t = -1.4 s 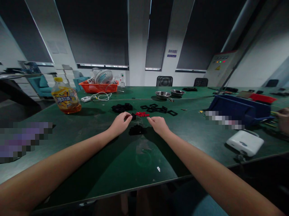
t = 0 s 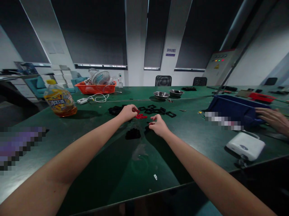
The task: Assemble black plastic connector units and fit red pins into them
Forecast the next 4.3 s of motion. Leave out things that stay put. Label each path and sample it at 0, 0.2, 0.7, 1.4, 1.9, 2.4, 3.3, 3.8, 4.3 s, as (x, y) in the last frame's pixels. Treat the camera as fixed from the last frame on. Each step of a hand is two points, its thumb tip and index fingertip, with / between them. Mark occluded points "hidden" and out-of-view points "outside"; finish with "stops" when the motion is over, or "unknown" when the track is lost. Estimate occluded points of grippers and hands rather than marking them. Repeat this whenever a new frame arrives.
small red pin: (137, 112) (138, 114) (135, 117) (134, 124) (135, 125) stops
left hand: (136, 114)/(138, 112) (136, 115)/(138, 114) (135, 120)/(133, 118) (133, 125)/(134, 124) (135, 131)/(135, 126) (135, 136)/(135, 131) stops
right hand: (149, 126)/(152, 119) (147, 123)/(145, 117) (137, 120)/(132, 117) (135, 124)/(133, 122) (137, 125)/(136, 123) (136, 129)/(133, 127) stops

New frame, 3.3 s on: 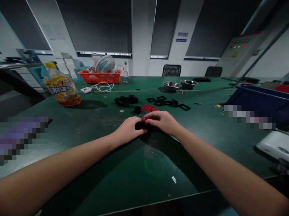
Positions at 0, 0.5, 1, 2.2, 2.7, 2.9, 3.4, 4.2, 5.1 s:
left hand: (146, 130)/(145, 125) (146, 129)/(145, 125) (145, 130)/(145, 125) (145, 130)/(145, 125) (146, 129)/(146, 125) (146, 129)/(146, 125) (146, 130)/(145, 124) (143, 116)/(144, 120) (146, 118)/(147, 121)

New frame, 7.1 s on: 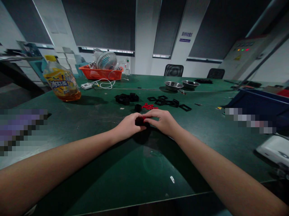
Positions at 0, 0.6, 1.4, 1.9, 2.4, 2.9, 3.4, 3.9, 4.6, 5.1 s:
black plastic connector unit: (141, 122) (141, 123) (141, 123) (141, 122) (141, 122) (142, 123) (143, 123) (143, 124) (143, 125) (147, 124)
left hand: (145, 128)/(145, 119) (146, 128)/(145, 120) (146, 128)/(145, 120) (145, 128)/(145, 120) (145, 128)/(144, 120) (145, 128)/(145, 120) (145, 128)/(145, 120) (145, 128)/(144, 120) (143, 131)/(139, 118) (141, 129)/(143, 114)
right hand: (145, 121)/(141, 118) (144, 122)/(140, 120) (145, 122)/(141, 119) (145, 122)/(141, 119) (146, 121)/(141, 120) (147, 120)/(141, 120) (150, 111)/(153, 119) (150, 112)/(158, 121) (147, 123)/(145, 115) (149, 129)/(142, 121)

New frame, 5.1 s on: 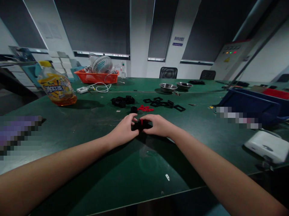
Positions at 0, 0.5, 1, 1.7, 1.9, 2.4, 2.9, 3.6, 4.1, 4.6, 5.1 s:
black plastic connector unit: (142, 125) (159, 118) (176, 117) (183, 118) stops
small red pin: (142, 122) (157, 116) (169, 116) (185, 116) stops
black plastic connector body: (134, 110) (134, 110) (134, 110) (134, 110) (134, 110) (137, 110) (133, 109) (135, 119) (135, 126) (135, 127) (133, 129)
left hand: (137, 130)/(138, 116) (139, 127)/(137, 115) (138, 127)/(136, 115) (131, 116)/(130, 109) (132, 114)/(134, 105) (136, 114)/(140, 109) (133, 114)/(135, 107) (139, 125)/(141, 118) (134, 130)/(138, 124) (134, 131)/(138, 126) (140, 137)/(132, 126)
right hand: (145, 130)/(138, 123) (157, 123)/(155, 118) (174, 120)/(179, 118) (159, 112)/(159, 110) (153, 116)/(152, 114) (155, 116)/(152, 110) (159, 115)/(157, 109) (158, 115)/(157, 109) (157, 109)/(159, 105) (155, 106)/(157, 103) (156, 108)/(156, 104)

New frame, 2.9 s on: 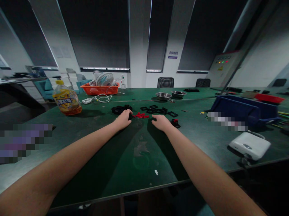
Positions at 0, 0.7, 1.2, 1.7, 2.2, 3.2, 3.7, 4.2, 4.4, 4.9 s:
black plastic connector body: (130, 116) (132, 125) (130, 130) (130, 131) (129, 133) stops
black rectangular plastic frame: hidden hidden hidden (152, 111) (151, 111) (142, 124) (140, 125) (138, 125) (135, 124) (131, 125)
left hand: (130, 121)/(132, 115) (135, 130)/(137, 124) (130, 134)/(134, 128) (130, 135)/(134, 130) (135, 140)/(129, 131) (133, 139)/(130, 134) (134, 139)/(129, 134) (125, 124)/(125, 126) (125, 129)/(127, 118) (126, 130)/(129, 123)
right hand: (153, 121)/(152, 116) (153, 121)/(152, 116) (152, 115)/(153, 112) (151, 113)/(153, 111) (151, 115)/(151, 111) (141, 128)/(142, 125) (141, 128)/(140, 125) (139, 130)/(138, 125) (136, 129)/(135, 123) (135, 130)/(132, 123)

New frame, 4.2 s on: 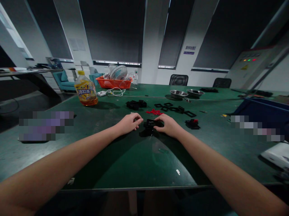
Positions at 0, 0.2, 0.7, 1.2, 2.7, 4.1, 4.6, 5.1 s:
black rectangular plastic frame: (154, 122) (152, 121) (148, 122) (149, 122) (150, 123) (150, 119) (150, 121) (150, 124)
left hand: (143, 120)/(142, 122) (142, 124)/(144, 114) (143, 126)/(145, 119) (143, 126)/(146, 119) (143, 127)/(145, 120) (145, 123)/(147, 115) (147, 124)/(148, 116) (149, 128)/(149, 121)
right hand: (155, 127)/(154, 122) (153, 126)/(151, 120) (151, 127)/(148, 120) (152, 127)/(148, 120) (152, 128)/(148, 121) (154, 123)/(151, 116) (155, 126)/(152, 119) (154, 129)/(151, 123)

